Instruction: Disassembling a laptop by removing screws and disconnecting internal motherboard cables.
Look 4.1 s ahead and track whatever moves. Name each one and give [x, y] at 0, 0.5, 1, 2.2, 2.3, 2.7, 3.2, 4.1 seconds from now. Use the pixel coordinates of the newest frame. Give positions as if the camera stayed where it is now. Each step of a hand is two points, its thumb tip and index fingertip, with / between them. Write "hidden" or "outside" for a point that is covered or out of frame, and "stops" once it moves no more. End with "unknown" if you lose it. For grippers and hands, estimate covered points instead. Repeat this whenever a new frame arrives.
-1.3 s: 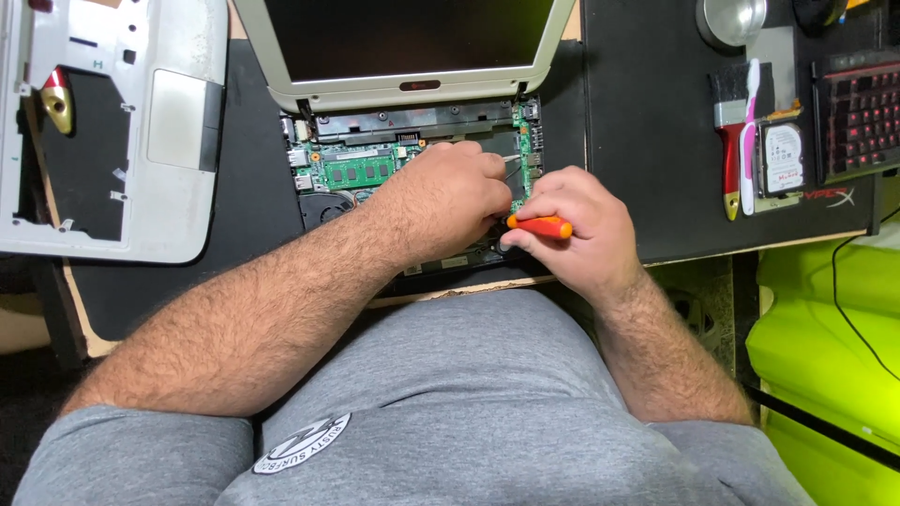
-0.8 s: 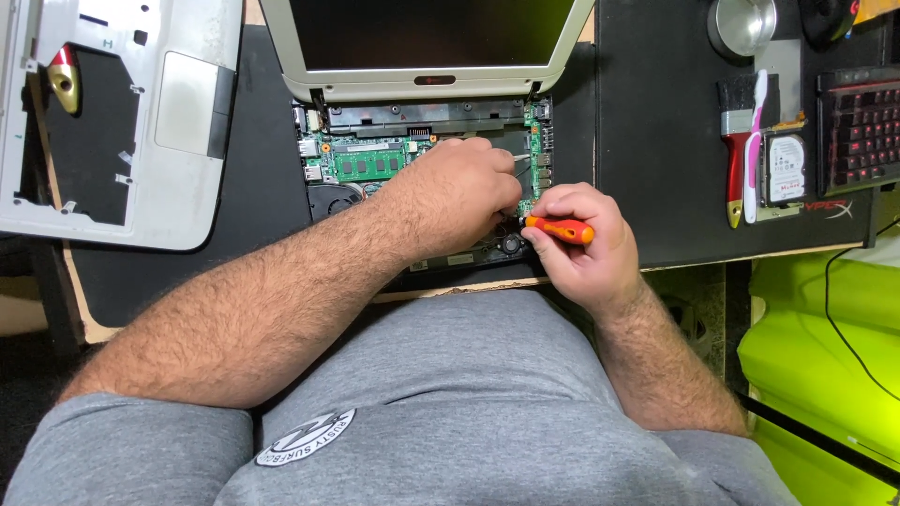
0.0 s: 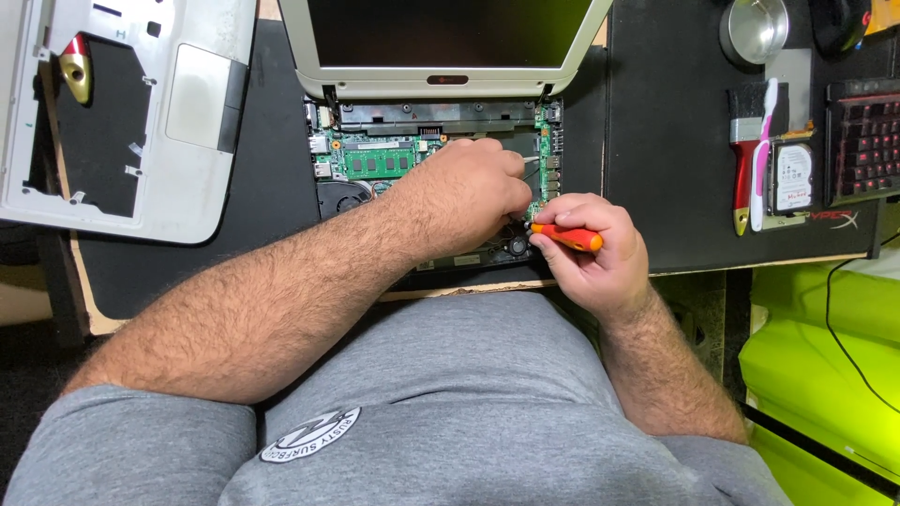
orange and red screwdriver: [567, 236] [559, 231] [560, 233] [563, 231] [560, 233] [563, 231] [575, 233] [611, 232]
left hand: [502, 213]/[512, 213] [502, 217]/[515, 211] [507, 224]/[519, 214] [504, 220]/[510, 214] [504, 220]/[510, 214] [501, 219]/[511, 213] [515, 219]/[512, 214] [517, 200]/[514, 198]
right hand: [530, 236]/[559, 221] [530, 232]/[552, 215] [529, 231]/[548, 220] [545, 229]/[556, 214] [541, 233]/[547, 219] [550, 229]/[558, 221] [563, 228]/[568, 222] [594, 237]/[626, 221]

